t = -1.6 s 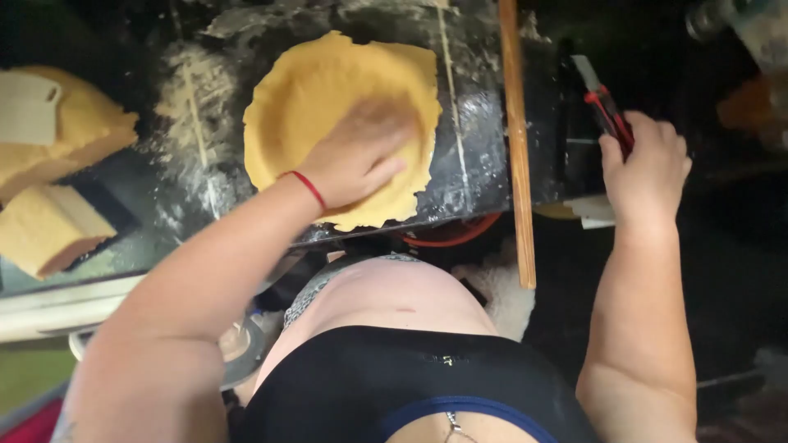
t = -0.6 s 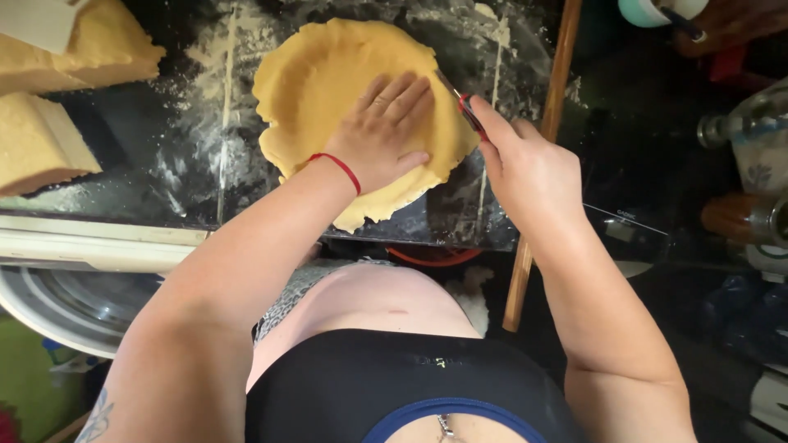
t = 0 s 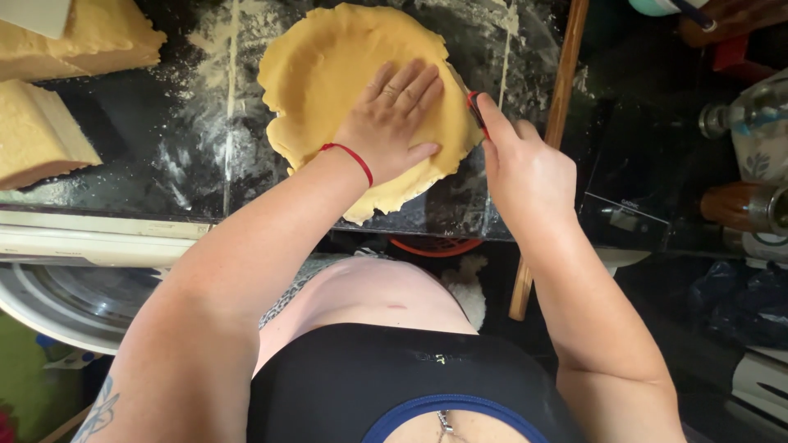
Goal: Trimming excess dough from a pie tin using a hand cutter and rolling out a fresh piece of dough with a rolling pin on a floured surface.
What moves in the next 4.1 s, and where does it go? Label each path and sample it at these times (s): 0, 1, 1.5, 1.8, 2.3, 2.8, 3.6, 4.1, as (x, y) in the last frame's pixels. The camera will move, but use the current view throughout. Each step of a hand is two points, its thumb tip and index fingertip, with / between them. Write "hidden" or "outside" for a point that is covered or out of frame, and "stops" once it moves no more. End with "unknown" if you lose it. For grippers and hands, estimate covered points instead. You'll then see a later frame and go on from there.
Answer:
red and black utility knife: (475, 106) (482, 129) (492, 123) (493, 135) (492, 157) (492, 162) (485, 165) (486, 170)
pie tin lined with dough: (366, 108) (371, 126) (377, 127) stops
left hand: (442, 147)/(445, 81) (455, 141)/(430, 77) (438, 182)/(462, 115) (439, 181)/(462, 114) unknown
right hand: (491, 142)/(485, 98) (494, 166)/(495, 124) (509, 154)/(503, 118) (504, 169)/(505, 128) (494, 200)/(506, 156) (494, 205)/(506, 160) (482, 211)/(497, 165) (475, 213)/(491, 173)

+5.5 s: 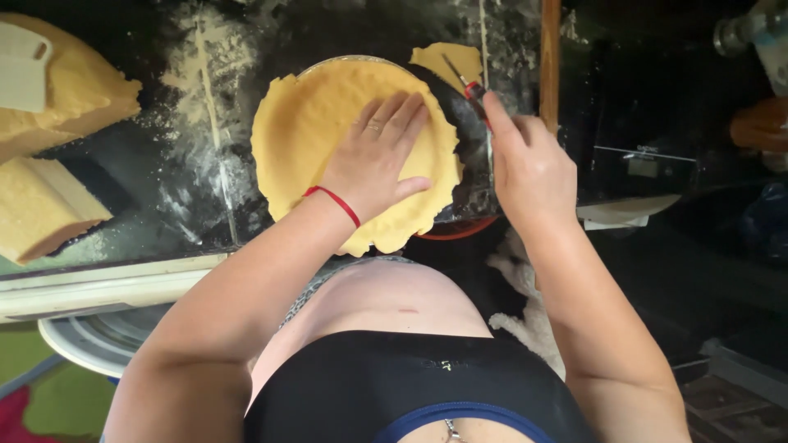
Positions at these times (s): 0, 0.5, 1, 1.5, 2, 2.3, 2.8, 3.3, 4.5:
red and black utility knife: (474, 94) (441, 107) (442, 107) (451, 122) (465, 129) (486, 126) (440, 99) (431, 102) (454, 124)
left hand: (427, 187)/(425, 111) (430, 183)/(425, 108) (429, 184)/(424, 109) (434, 182)/(423, 106) (433, 181)/(423, 107) (434, 177)/(419, 105) (427, 174)/(404, 102) (427, 174)/(405, 103) (441, 184)/(427, 118)
right hand: (495, 135)/(488, 95) (470, 148)/(452, 111) (478, 146)/(455, 113) (487, 163)/(466, 128) (493, 176)/(488, 139) (507, 173)/(505, 129) (486, 136)/(461, 103) (475, 138)/(450, 104) (490, 164)/(466, 125)

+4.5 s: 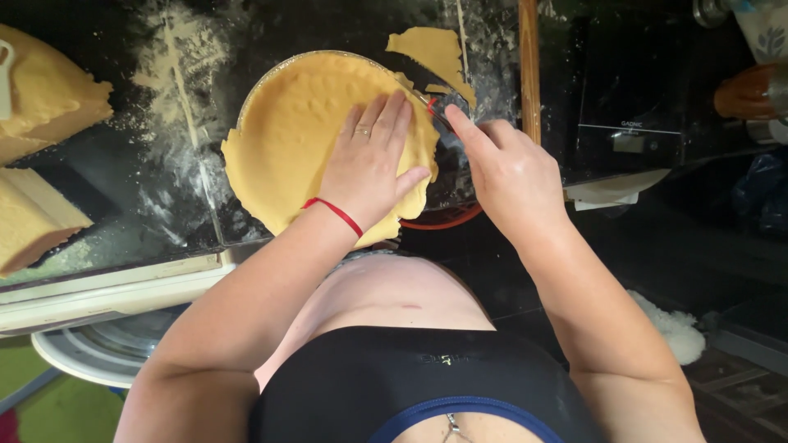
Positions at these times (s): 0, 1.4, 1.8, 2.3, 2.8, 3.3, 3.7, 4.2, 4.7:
red and black utility knife: (436, 107) (403, 79) (402, 84) (400, 88) (405, 92) (419, 119) (461, 99) (431, 75) (387, 65)
pie tin lined with dough: (331, 148) (317, 147) (317, 146) (317, 146) (317, 146) (317, 146) (317, 146) (311, 130) (310, 129)
left hand: (428, 171)/(409, 104) (402, 155)/(379, 90) (403, 156)/(378, 90) (403, 156)/(378, 89) (403, 156)/(377, 90) (405, 155)/(377, 89) (405, 153)/(377, 90) (402, 145)/(372, 78) (399, 151)/(373, 83)
right hand: (475, 146)/(448, 108) (445, 114)/(419, 80) (446, 120)/(418, 84) (442, 126)/(415, 88) (451, 131)/(419, 96) (455, 164)/(435, 125) (484, 147)/(476, 102) (471, 117)/(454, 71) (428, 99)/(407, 66)

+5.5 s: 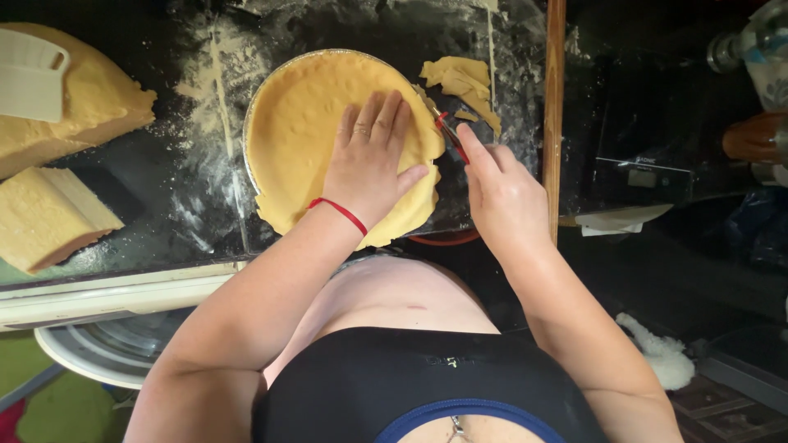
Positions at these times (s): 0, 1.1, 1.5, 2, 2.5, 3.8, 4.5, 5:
red and black utility knife: (445, 123) (434, 112) (441, 126) (449, 142) (457, 119) (488, 116) (435, 119) (453, 144)
pie tin lined with dough: (341, 146) (348, 160) (347, 161) (347, 161) (356, 167) (355, 169) (351, 174) (351, 174)
left hand: (427, 171)/(406, 106) (431, 196)/(416, 124) (431, 195)/(415, 124) (435, 195)/(415, 124) (436, 182)/(404, 114) (434, 194)/(412, 123) (430, 202)/(410, 127) (433, 200)/(411, 128)
right hand: (473, 167)/(463, 126) (476, 148)/(461, 115) (480, 167)/(466, 129) (478, 184)/(473, 149) (493, 162)/(481, 125) (509, 158)/(512, 123) (479, 151)/(460, 120) (489, 182)/(475, 148)

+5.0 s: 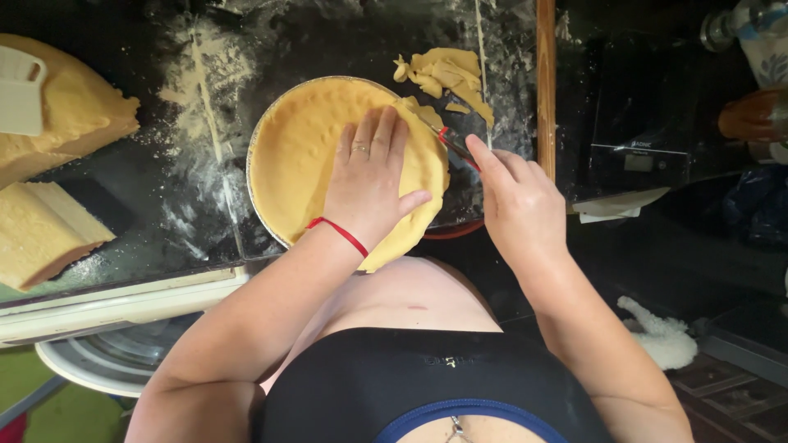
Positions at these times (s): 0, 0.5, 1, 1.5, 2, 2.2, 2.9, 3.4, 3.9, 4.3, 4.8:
red and black utility knife: (447, 137) (458, 135) (441, 116) (441, 125) (453, 156) (455, 150) (446, 125) (416, 109) (412, 110) (430, 127) (455, 123)
left hand: (430, 194)/(404, 122) (430, 194)/(402, 119) (428, 203)/(408, 128) (428, 202)/(406, 127) (430, 200)/(407, 127) (433, 194)/(405, 120) (428, 210)/(398, 132) (421, 208)/(402, 129) (422, 209)/(399, 129) (422, 208)/(399, 130) (425, 198)/(390, 122)
right hand: (486, 174)/(470, 140) (488, 178)/(481, 147) (484, 152)/(466, 117) (485, 160)/(465, 129) (486, 197)/(476, 165) (485, 191)/(480, 160) (482, 158)/(470, 129) (467, 133)/(447, 107) (467, 130)/(436, 103) (478, 163)/(455, 128) (486, 164)/(481, 127)

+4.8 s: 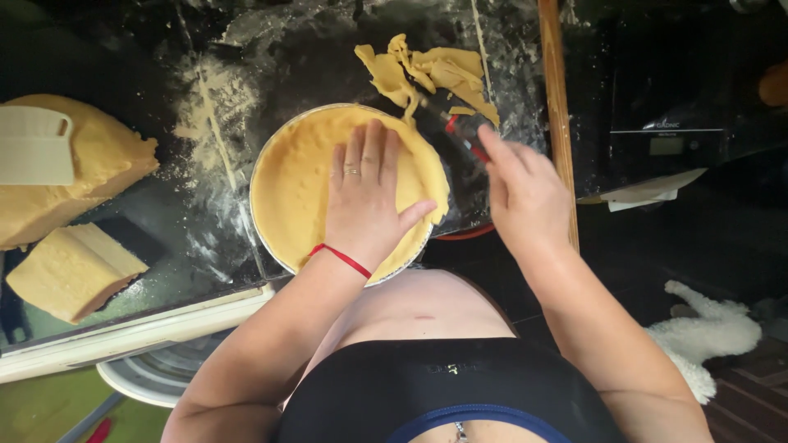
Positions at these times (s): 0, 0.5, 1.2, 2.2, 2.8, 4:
red and black utility knife: (457, 127) (399, 111) (410, 121) (427, 143) (424, 113) (401, 137)
pie tin lined with dough: (346, 194) (335, 190) (334, 189) (334, 189) (317, 192) (316, 192)
left hand: (436, 204)/(392, 132) (428, 205)/(384, 134) (430, 204)/(385, 134) (433, 204)/(384, 135) (404, 187)/(333, 127) (415, 203)/(363, 133)
right hand: (494, 165)/(483, 129) (453, 133)/(426, 106) (462, 145)/(438, 115) (472, 173)/(453, 146) (468, 149)/(452, 113) (450, 167)/(426, 135)

